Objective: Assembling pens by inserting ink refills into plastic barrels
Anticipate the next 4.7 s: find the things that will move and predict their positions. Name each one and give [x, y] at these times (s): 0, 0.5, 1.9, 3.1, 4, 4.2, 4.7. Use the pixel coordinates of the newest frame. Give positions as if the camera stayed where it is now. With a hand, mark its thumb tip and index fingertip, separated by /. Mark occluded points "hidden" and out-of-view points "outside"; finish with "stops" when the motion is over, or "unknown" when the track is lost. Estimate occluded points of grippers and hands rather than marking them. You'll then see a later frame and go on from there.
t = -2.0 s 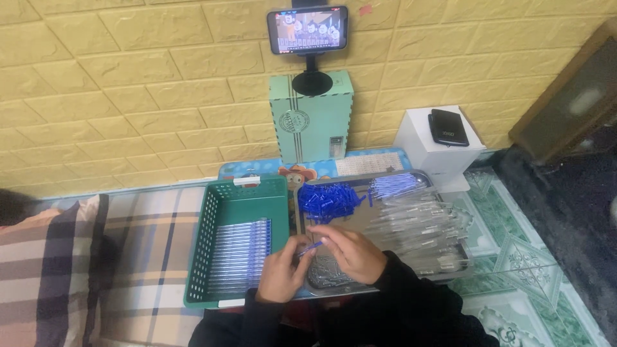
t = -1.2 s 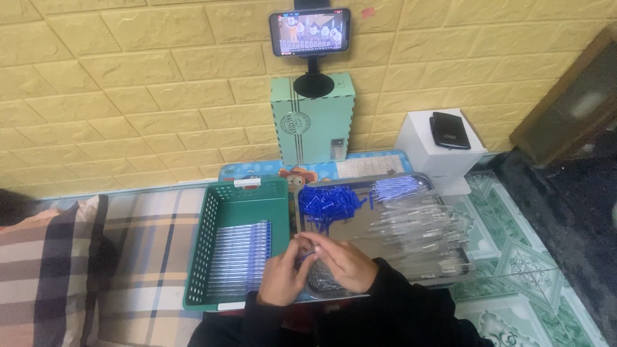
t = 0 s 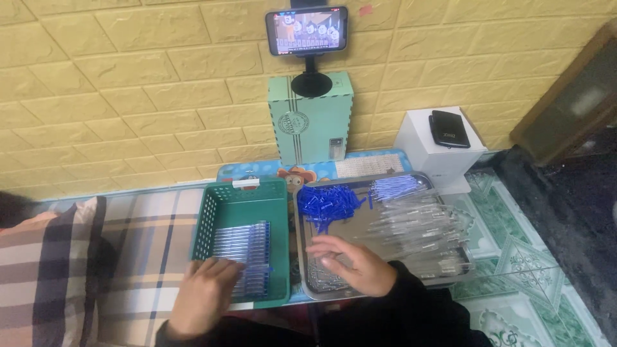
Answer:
left hand: [236, 279]/[241, 266] [233, 297]/[241, 296] [231, 289]/[239, 280] [237, 266]/[239, 272] [396, 248]/[397, 245] stops
right hand: [326, 264]/[314, 240] [337, 263]/[327, 240] [343, 266]/[332, 248] [355, 261]/[343, 243] [388, 237]/[377, 218] [389, 236]/[379, 218] [393, 237]/[383, 218]

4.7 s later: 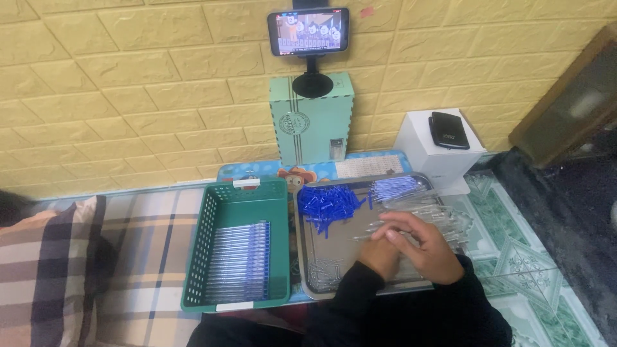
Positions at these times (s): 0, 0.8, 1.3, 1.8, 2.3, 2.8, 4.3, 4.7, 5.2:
clear plastic pen barrel: hidden [324, 208] [324, 240] [329, 246] [328, 246] [329, 245] [324, 246] stops
left hand: [392, 253]/[398, 244] [308, 228]/[322, 209] [323, 248]/[326, 237] [325, 257]/[329, 242] [325, 256]/[331, 241] [326, 256]/[331, 240] [324, 252]/[330, 233] [323, 252]/[331, 228] [324, 250]/[326, 232]
right hand: [389, 238]/[379, 219] [368, 247]/[369, 242] [353, 244]/[348, 238] [348, 247]/[354, 247] [361, 227]/[360, 224] [355, 235]/[356, 230] [396, 191]/[394, 185] [398, 194]/[394, 189] [394, 188]/[396, 189]

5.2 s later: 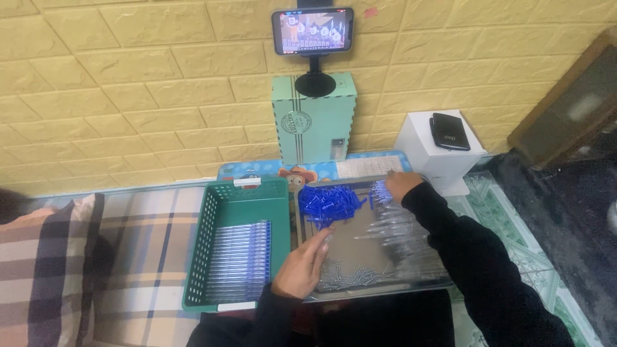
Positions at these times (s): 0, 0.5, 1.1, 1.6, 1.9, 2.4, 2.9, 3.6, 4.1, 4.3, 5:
blue ink refill: hidden hidden [394, 204] [359, 229] [359, 231] [356, 231] [343, 238] hidden hidden hidden hidden
right hand: [394, 187]/[396, 187] [394, 189]/[394, 187] [389, 211]/[385, 206] [372, 231]/[369, 226] [371, 235]/[368, 230] [366, 233]/[363, 228] [359, 238]/[347, 221] [357, 208]/[350, 196] [348, 203]/[355, 197] [346, 193]/[352, 190] [344, 192]/[354, 192]

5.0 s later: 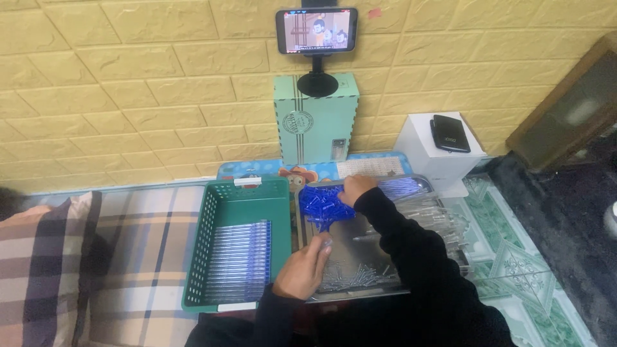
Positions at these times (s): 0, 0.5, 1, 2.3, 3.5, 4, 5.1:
clear plastic pen barrel: [323, 248] [323, 248] [323, 248] [323, 250] [324, 248] [321, 253] [291, 263]
blue pen cap: hidden hidden [349, 200] [348, 230] [342, 235] [330, 247] [310, 264]
left hand: [328, 252]/[326, 239] [327, 251]/[327, 240] [327, 252]/[327, 240] [327, 253]/[328, 240] [321, 258]/[322, 240] [323, 258]/[320, 242] [284, 283]/[296, 255]
right hand: [344, 193]/[354, 193] [341, 194]/[351, 196] [347, 195]/[347, 200] [350, 238]/[347, 232] [348, 240]/[332, 228] [340, 251]/[317, 230] [353, 276]/[331, 240]

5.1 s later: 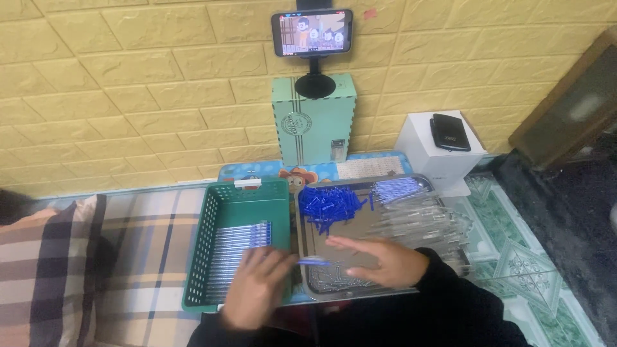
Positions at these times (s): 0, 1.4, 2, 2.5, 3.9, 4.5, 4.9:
left hand: [285, 281]/[297, 253] [237, 285]/[232, 290] [222, 290]/[232, 296] [225, 295]/[237, 300] [243, 292]/[240, 280] [246, 287]/[241, 284] [243, 293]/[243, 279]
right hand: [353, 274]/[331, 238] [394, 259]/[377, 236] [398, 260]/[382, 235] [399, 261]/[383, 238] [403, 263]/[387, 242] stops

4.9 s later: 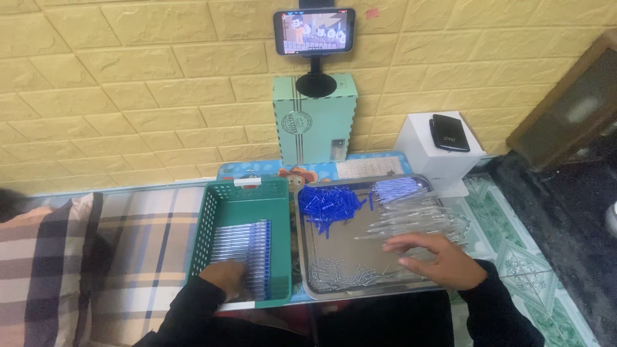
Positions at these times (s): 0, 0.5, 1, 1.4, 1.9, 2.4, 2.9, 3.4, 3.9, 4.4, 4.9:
left hand: [242, 292]/[241, 278] [254, 286]/[243, 273] [250, 288]/[238, 279] [262, 292]/[244, 276] [255, 285]/[238, 273] [246, 281]/[233, 266] [243, 274]/[229, 263] [240, 275]/[231, 258] [228, 255]/[225, 253] [249, 251]/[237, 250] [247, 227]/[256, 213]
right hand: [403, 263]/[388, 243] [403, 263]/[388, 243] [408, 264]/[392, 243] [408, 265]/[392, 244] [412, 263]/[395, 241] [417, 261]/[401, 243] stops

